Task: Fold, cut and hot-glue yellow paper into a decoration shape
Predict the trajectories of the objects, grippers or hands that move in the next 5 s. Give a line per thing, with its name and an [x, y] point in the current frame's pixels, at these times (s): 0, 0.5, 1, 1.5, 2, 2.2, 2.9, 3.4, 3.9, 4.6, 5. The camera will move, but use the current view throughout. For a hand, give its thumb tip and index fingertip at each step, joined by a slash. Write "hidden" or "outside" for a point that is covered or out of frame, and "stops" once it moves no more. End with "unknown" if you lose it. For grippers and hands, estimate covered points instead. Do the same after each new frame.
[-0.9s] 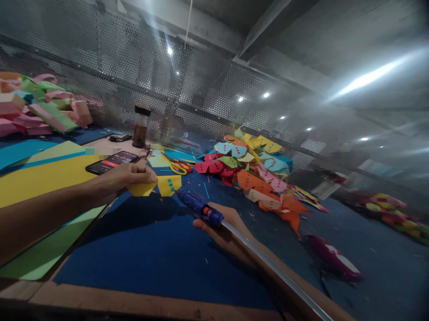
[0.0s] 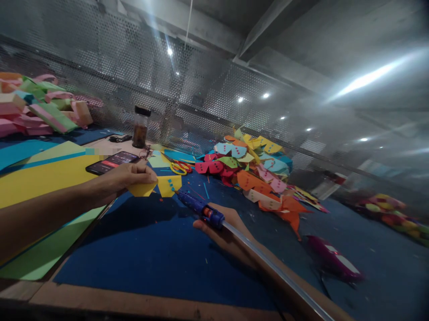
yellow paper glasses with blue dots: [158, 184] [158, 184] [158, 184] [159, 184] [159, 186] [159, 187] [159, 187] [159, 186] [159, 185] [174, 205] [180, 211]
blue hot glue gun: [202, 209] [202, 210] [203, 210] [204, 211] [202, 210] [202, 211] [202, 211] [203, 211] [202, 212] [222, 191] [220, 192]
left hand: [162, 182]/[154, 181] [162, 183]/[155, 182] [162, 184]/[155, 182] [163, 183]/[155, 182] [163, 183]/[154, 184] [162, 183]/[154, 185] [162, 183]/[154, 185] [163, 185]/[155, 184] [163, 184]/[155, 182] [178, 200]/[168, 201] [186, 205]/[174, 205]
right hand: [192, 222]/[208, 227] [192, 222]/[208, 227] [191, 223]/[209, 227] [193, 223]/[209, 227] [192, 222]/[210, 227] [192, 222]/[209, 227] [193, 222]/[208, 226] [193, 223]/[210, 227] [193, 224]/[209, 227] [206, 198]/[207, 205] [203, 200]/[205, 204]

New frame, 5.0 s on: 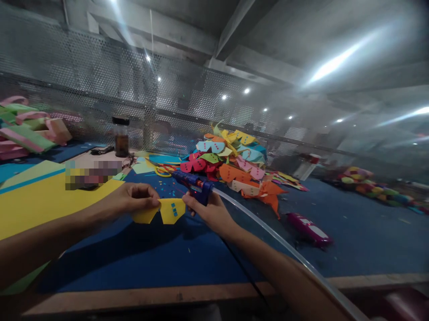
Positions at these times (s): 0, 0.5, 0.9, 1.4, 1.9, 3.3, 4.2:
yellow paper glasses with blue dots: [161, 208] [167, 197] [168, 197] [160, 190] [164, 190] stops
blue hot glue gun: [195, 185] [202, 178] [202, 178] [184, 199] [180, 206] [177, 209] [177, 210]
left hand: [164, 201]/[156, 204] [157, 192]/[155, 192] [155, 192]/[152, 197] [151, 188]/[151, 188] [152, 190]/[151, 189] stops
right hand: [179, 194]/[185, 198] [189, 187]/[192, 193] [192, 184]/[194, 190] [175, 210]/[183, 215] [171, 217]/[185, 219] [172, 220]/[180, 222] [171, 221]/[181, 223]

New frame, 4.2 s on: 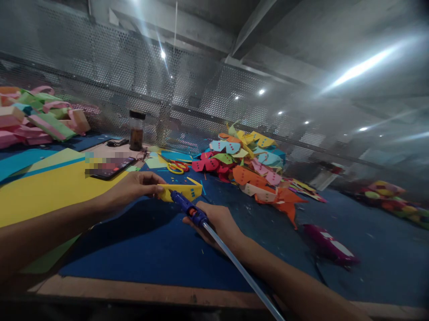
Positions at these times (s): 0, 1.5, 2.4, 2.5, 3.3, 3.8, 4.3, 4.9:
yellow paper glasses with blue dots: [180, 190] [175, 186] [162, 163] [163, 164] [165, 165] [166, 166] [174, 179] [179, 190]
blue hot glue gun: [190, 210] [205, 195] [205, 196] [205, 197] [204, 199] [205, 197] [207, 199] [197, 215]
left hand: [168, 189]/[166, 188] [165, 186]/[163, 184] [152, 168]/[146, 164] [153, 168]/[147, 165] [154, 169]/[147, 166] [155, 171]/[149, 167] [163, 181]/[159, 178] [165, 190]/[164, 187]
right hand: [184, 220]/[193, 223] [191, 206]/[205, 216] [197, 208]/[201, 211] [196, 209]/[200, 211] [197, 210]/[204, 216] [198, 207]/[201, 208] [196, 212]/[206, 219] [194, 225]/[198, 222]

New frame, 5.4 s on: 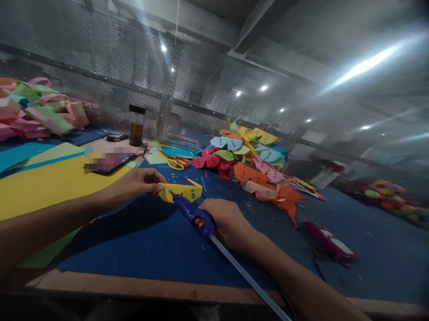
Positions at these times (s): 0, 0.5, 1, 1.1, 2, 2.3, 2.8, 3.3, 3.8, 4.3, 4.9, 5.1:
yellow paper glasses with blue dots: [180, 191] [181, 193] [182, 193] [182, 193] [181, 190] [181, 190] [182, 190] [181, 190] [181, 189] [180, 185] [166, 159] [163, 157]
blue hot glue gun: [195, 216] [193, 216] [193, 216] [193, 217] [194, 215] [194, 215] [194, 215] [194, 216] [194, 215] [197, 209] [210, 189] [210, 187]
left hand: [167, 189]/[165, 186] [168, 191]/[166, 187] [168, 191]/[167, 188] [168, 192]/[166, 188] [167, 188]/[166, 186] [167, 188]/[166, 185] [167, 188]/[166, 186] [167, 188]/[165, 186] [166, 187]/[165, 185] [166, 185]/[164, 182] [154, 164]/[149, 161] [152, 163]/[146, 158]
right hand: [199, 220]/[198, 219] [196, 221]/[197, 218] [198, 220]/[197, 217] [199, 219]/[197, 217] [198, 222]/[198, 220] [199, 222]/[199, 220] [200, 222]/[200, 222] [199, 223]/[201, 223] [200, 222]/[203, 223] [192, 220]/[199, 219] [199, 199]/[212, 209] [199, 195]/[207, 201]

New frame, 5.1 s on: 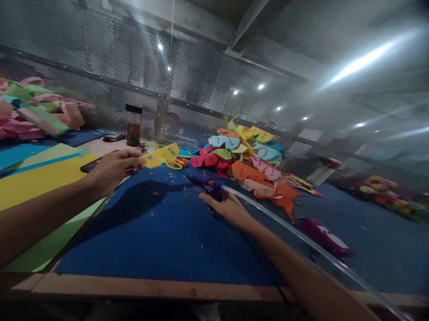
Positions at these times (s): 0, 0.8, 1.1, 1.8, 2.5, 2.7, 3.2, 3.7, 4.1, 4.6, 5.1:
yellow paper glasses with blue dots: [160, 156] [163, 159] [163, 159] [163, 161] [171, 170] [174, 175] [177, 181] stops
blue hot glue gun: [208, 185] [202, 188] [202, 188] [202, 188] [202, 196] [200, 200] [195, 206] stops
left hand: [150, 163]/[143, 158] [151, 164]/[145, 161] [152, 165]/[146, 162] [152, 165]/[147, 162] [159, 175]/[154, 170] [162, 178]/[158, 174] [163, 182]/[161, 179] stops
right hand: [197, 194]/[205, 199] [195, 195]/[201, 203] [194, 196]/[204, 206] [195, 195]/[201, 202] [193, 209]/[206, 215] [191, 215]/[204, 215] [188, 217]/[196, 216] [190, 216]/[196, 215] [190, 216]/[195, 215] [187, 215]/[196, 215] [188, 219]/[195, 216]

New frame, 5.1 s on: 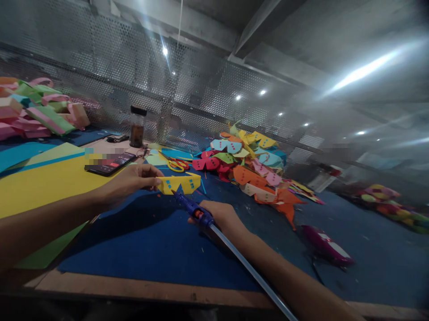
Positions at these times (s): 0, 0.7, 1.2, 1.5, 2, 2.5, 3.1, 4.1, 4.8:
yellow paper glasses with blue dots: [180, 183] [180, 184] [180, 183] [180, 184] [179, 182] [178, 181] [179, 182] [165, 158] [157, 154]
blue hot glue gun: [195, 210] [194, 211] [194, 212] [194, 212] [197, 208] [199, 204] [195, 206] [210, 185] [206, 190]
left hand: [166, 183]/[164, 181] [166, 183]/[163, 180] [166, 183]/[164, 181] [165, 183]/[163, 181] [165, 182]/[163, 179] [165, 181]/[162, 179] [167, 182]/[163, 180] [155, 165]/[148, 161] [147, 159]/[143, 155]
right hand: [189, 222]/[196, 219] [189, 222]/[196, 220] [193, 224]/[200, 222] [192, 222]/[200, 222] [189, 218]/[199, 218] [191, 216]/[203, 219] [188, 218]/[201, 219] [199, 192]/[206, 199] [196, 197]/[206, 205]

